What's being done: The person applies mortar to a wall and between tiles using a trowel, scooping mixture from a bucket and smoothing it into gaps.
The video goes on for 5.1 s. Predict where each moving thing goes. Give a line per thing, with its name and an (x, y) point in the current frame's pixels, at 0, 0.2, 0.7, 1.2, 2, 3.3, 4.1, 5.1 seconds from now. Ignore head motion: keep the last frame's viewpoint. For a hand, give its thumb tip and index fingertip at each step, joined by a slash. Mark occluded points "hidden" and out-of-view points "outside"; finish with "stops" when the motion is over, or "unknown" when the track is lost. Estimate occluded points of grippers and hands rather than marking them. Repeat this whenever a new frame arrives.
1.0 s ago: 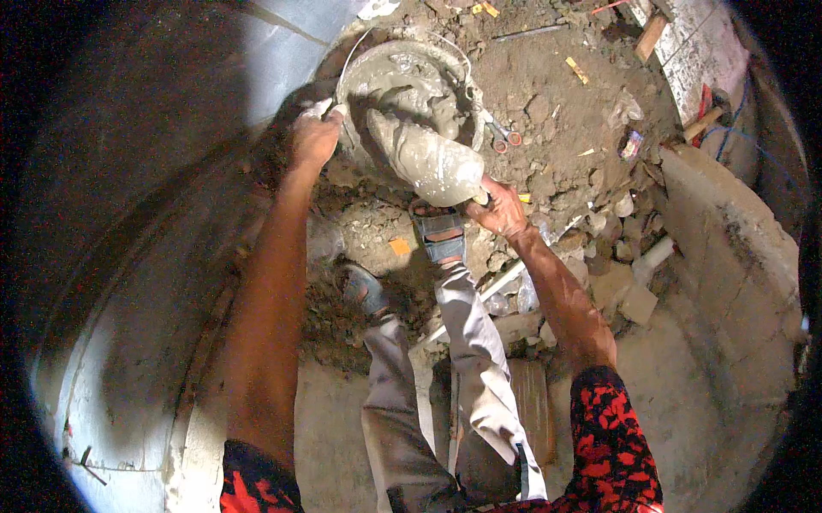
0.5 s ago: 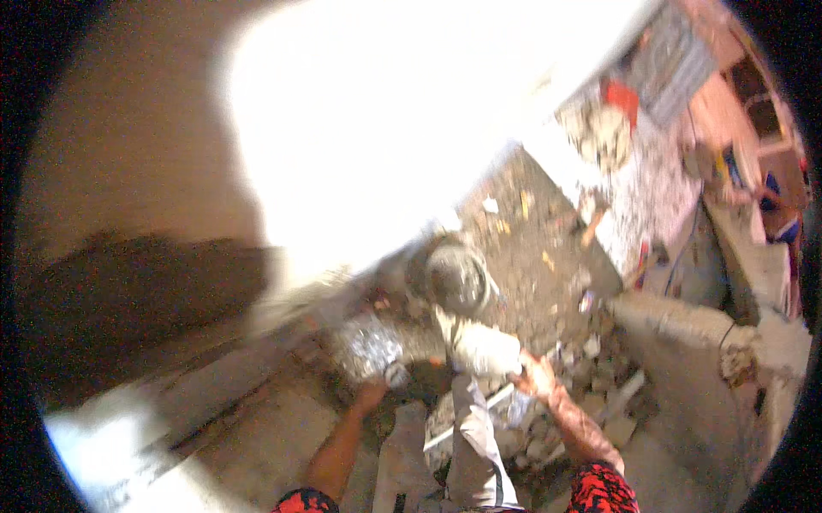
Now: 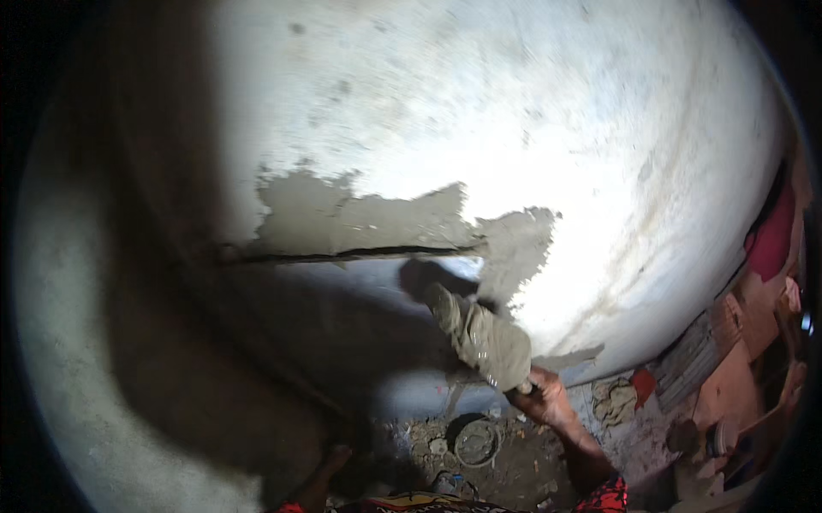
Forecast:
mortar-covered metal trowel: (488, 344) (425, 277) (316, 246) (307, 240) (419, 219) (414, 219) (353, 218) (313, 232)
left hand: (354, 450)/(348, 449) (346, 452)/(342, 452) (330, 453)/(328, 455) (317, 404)/(327, 406) (138, 237)/(141, 221) (167, 177)/(160, 161) stops
right hand: (506, 394)/(507, 380) (471, 342)/(471, 324) (370, 291)/(384, 277) (363, 257)/(373, 249) (499, 227)/(518, 218) (477, 236)/(498, 226) (397, 223)/(416, 206) (348, 240)/(354, 221)

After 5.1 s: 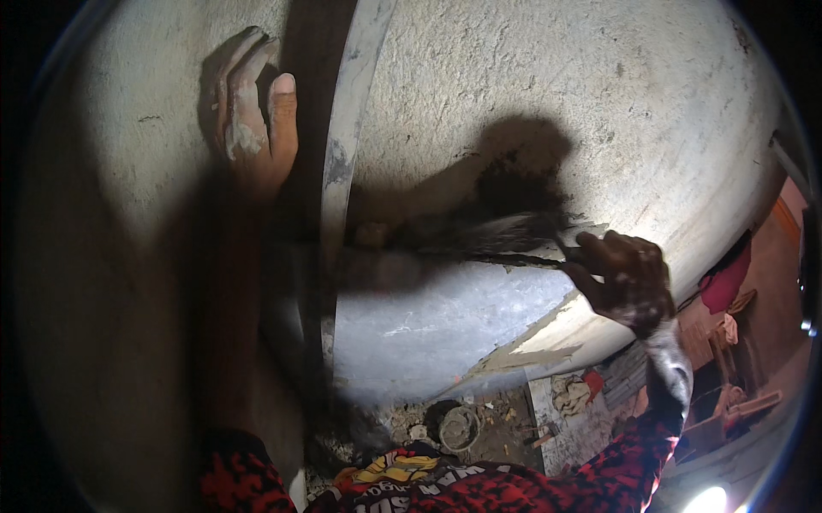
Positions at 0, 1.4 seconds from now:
mortar-covered metal trowel: (503, 235) (527, 241)
right hand: (572, 261)/(583, 245) (581, 264)/(598, 257)

